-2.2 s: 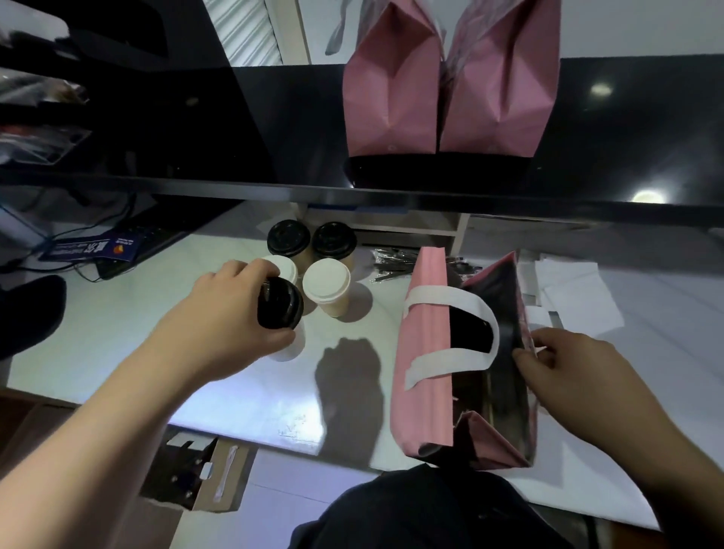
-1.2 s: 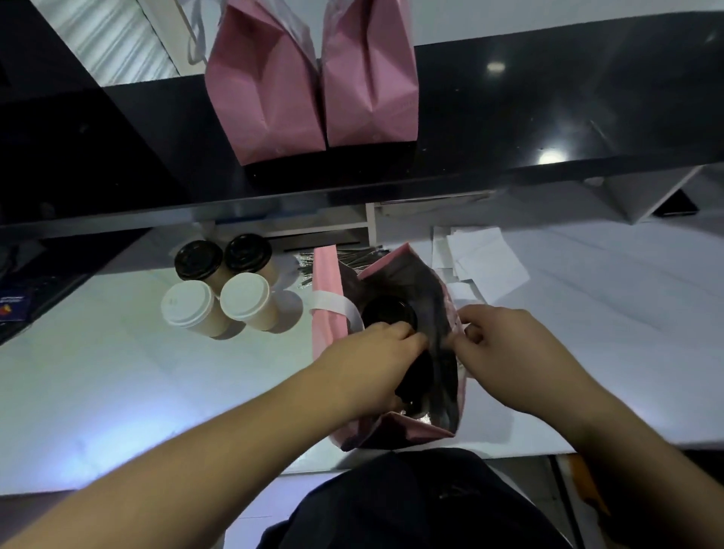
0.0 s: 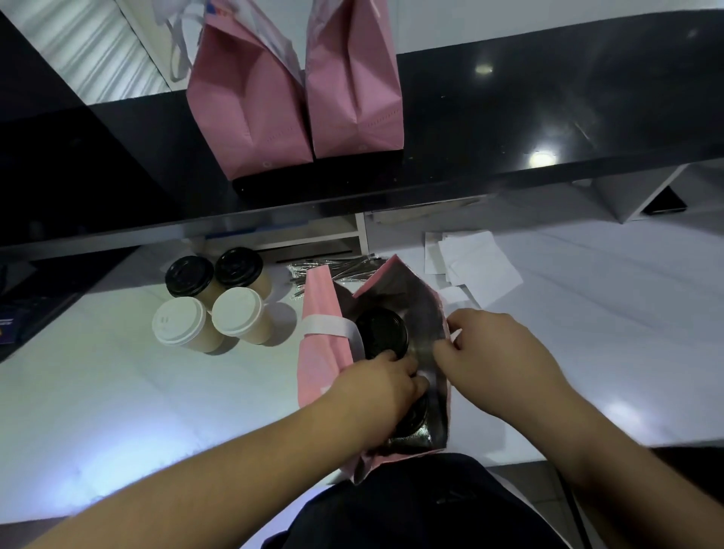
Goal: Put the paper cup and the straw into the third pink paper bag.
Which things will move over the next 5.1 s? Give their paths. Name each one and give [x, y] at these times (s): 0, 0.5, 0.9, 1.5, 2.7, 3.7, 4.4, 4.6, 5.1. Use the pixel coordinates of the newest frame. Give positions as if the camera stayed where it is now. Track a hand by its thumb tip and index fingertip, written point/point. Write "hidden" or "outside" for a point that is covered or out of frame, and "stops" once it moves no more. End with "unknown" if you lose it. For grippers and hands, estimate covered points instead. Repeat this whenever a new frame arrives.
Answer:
paper cup with black lid: [409, 414] [396, 373] stops
pink bag with white handles: [373, 368] [401, 350] [407, 346] [413, 340] [412, 342] [398, 343] [388, 348] [398, 344] [406, 346]
wrapped straw: hidden hidden hidden [345, 292] [391, 325] hidden hidden hidden hidden
left hand: [390, 405]/[420, 378] [309, 255]/[308, 254] [318, 296]/[322, 288] [311, 290]/[323, 283] [376, 332]/[372, 351] [385, 355]/[339, 339] [312, 317]/[307, 338] [322, 274]/[323, 293] [336, 268]/[344, 273]
right hand: [443, 337]/[453, 352] [480, 311]/[491, 342] [476, 318]/[480, 340] [478, 315]/[482, 339] [462, 314]/[477, 342] [441, 295]/[454, 259] [473, 258]/[471, 268] [483, 289]/[479, 303] [507, 277]/[500, 298]

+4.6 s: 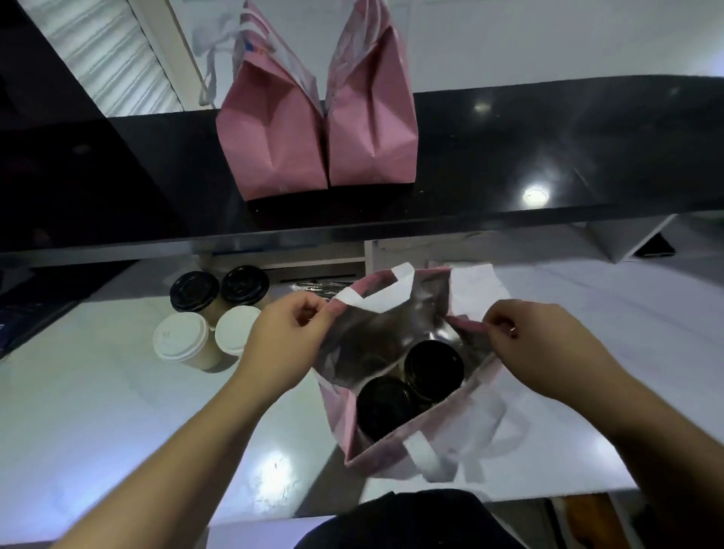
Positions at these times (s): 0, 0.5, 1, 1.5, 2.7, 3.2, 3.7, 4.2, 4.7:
pink bag with white handles: [407, 374] [414, 376] [413, 357] [412, 354] [410, 348] [409, 346] [411, 347] [411, 346] [411, 358]
white paper napkin: [478, 289] [478, 289] [474, 279] [491, 261] [469, 275] [466, 274] [472, 275] [486, 271] [525, 231]
left hand: [336, 299]/[335, 318] [349, 294]/[356, 299] [341, 289]/[355, 296] [343, 293]/[357, 297] [341, 296]/[357, 299] [342, 295]/[359, 298] [341, 291]/[358, 294] [340, 288]/[357, 289] [342, 284]/[354, 290]
right hand: [491, 323]/[487, 336] [514, 312]/[506, 332] [481, 326]/[484, 305] [498, 280]/[498, 283] [463, 300]/[466, 299] [461, 299]/[465, 299] [471, 292]/[468, 294] [497, 279]/[488, 280] [558, 226]/[546, 232]

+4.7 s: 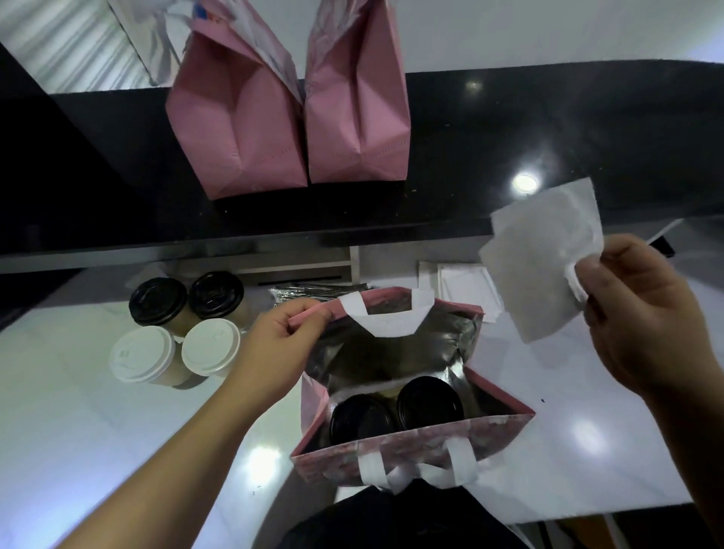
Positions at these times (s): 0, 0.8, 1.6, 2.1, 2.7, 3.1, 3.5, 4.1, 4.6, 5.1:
pink bag with white handles: [402, 391] [402, 397] [405, 410] [404, 414] [399, 407] [402, 412] stops
white paper napkin: [543, 260] [368, 396] [401, 422] [401, 422] hidden hidden hidden hidden hidden hidden
left hand: [323, 304]/[337, 310] [322, 304]/[333, 309] [296, 382]/[277, 357] [319, 453]/[338, 414] [321, 428]/[312, 355] [332, 424]/[343, 389] [338, 428]/[340, 420] [364, 400]/[379, 382] [413, 394]/[415, 383] [327, 405]/[340, 392]
right hand: [584, 256]/[566, 258] [392, 393]/[369, 385] [500, 431]/[492, 403] [487, 419]/[461, 389] [467, 389]/[464, 328] [472, 395]/[468, 361] [472, 395]/[470, 380] [445, 392]/[439, 385] [462, 394]/[462, 388] [496, 392]/[483, 385]

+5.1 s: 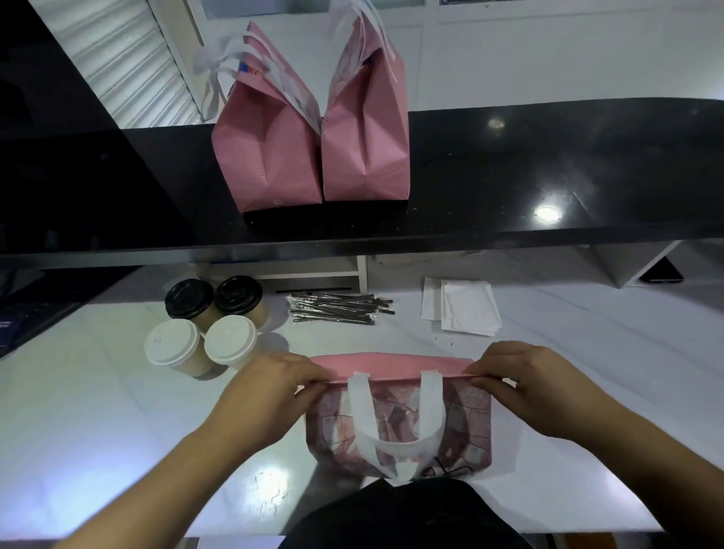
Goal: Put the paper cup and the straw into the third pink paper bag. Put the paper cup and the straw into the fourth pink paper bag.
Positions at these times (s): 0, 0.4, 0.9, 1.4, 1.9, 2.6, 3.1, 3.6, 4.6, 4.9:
pink bag with white handles: [398, 417] [400, 409] [454, 404] [543, 205] [486, 116] [464, 117] stops
left hand: [323, 387]/[335, 376] [330, 377]/[345, 368] [349, 327]/[361, 307] [503, 218]/[498, 172] [487, 126]/[460, 96] [448, 157]/[437, 122] [560, 296]/[543, 246] outside unknown
right hand: [473, 382]/[465, 378] [453, 422]/[436, 373] [499, 360]/[487, 364] [632, 63]/[650, 106] [540, 16]/[542, 28] [504, 39]/[517, 57] [599, 313]/[614, 296] outside unknown

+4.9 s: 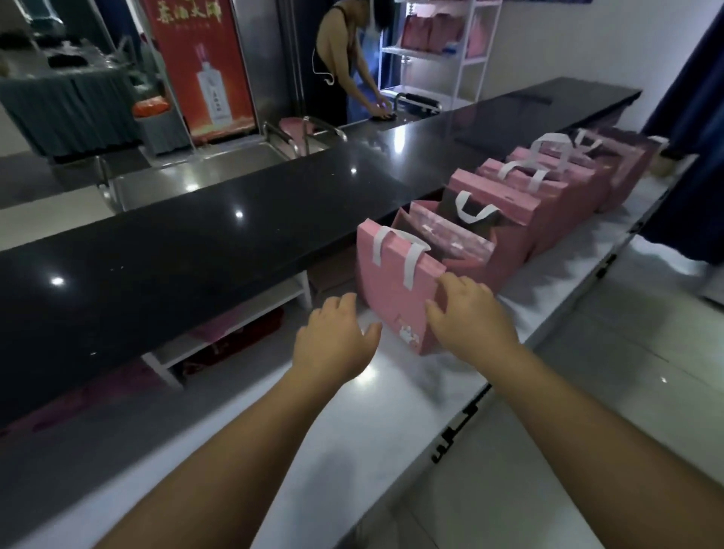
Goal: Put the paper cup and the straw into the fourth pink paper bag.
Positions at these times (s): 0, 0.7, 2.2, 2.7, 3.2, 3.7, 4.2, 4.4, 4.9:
pink bag with white handles: [416, 277] [423, 270] outside hidden hidden hidden hidden hidden hidden
left hand: [378, 319]/[352, 293] [429, 253]/[394, 239] unknown
right hand: [432, 303]/[441, 289] [438, 239]/[439, 235] outside unknown

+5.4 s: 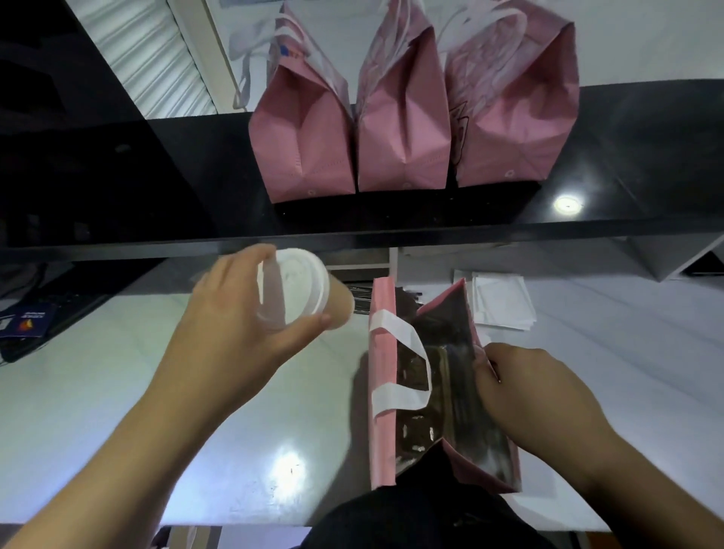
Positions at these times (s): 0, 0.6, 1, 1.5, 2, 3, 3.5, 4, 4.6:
pink bag with white handles: [439, 385] [455, 392] [443, 390] [435, 387] [443, 392] [437, 391] [443, 398] [444, 397] [433, 394]
paper cup with white lid: [305, 291] [444, 341] [443, 353] [435, 360] [428, 358] stops
paper cup with white lid: [212, 339] [212, 339] [212, 339] [212, 339] [212, 339] [218, 345] [370, 304] [449, 410] [439, 428]
left hand: [330, 325]/[277, 253] [453, 368]/[448, 293] [433, 368]/[445, 318] [416, 383]/[431, 322] [449, 281]/[451, 270] [231, 356]/[194, 334] [377, 371]/[347, 247] [436, 420]/[452, 381] [427, 441]/[450, 388]
right hand: [479, 348]/[494, 384] [504, 362]/[503, 383] [506, 363]/[506, 384] [500, 365]/[500, 386] [489, 355]/[495, 391] [478, 357]/[485, 388] [478, 363]/[489, 390] [502, 371]/[508, 392] [505, 380]/[516, 401]

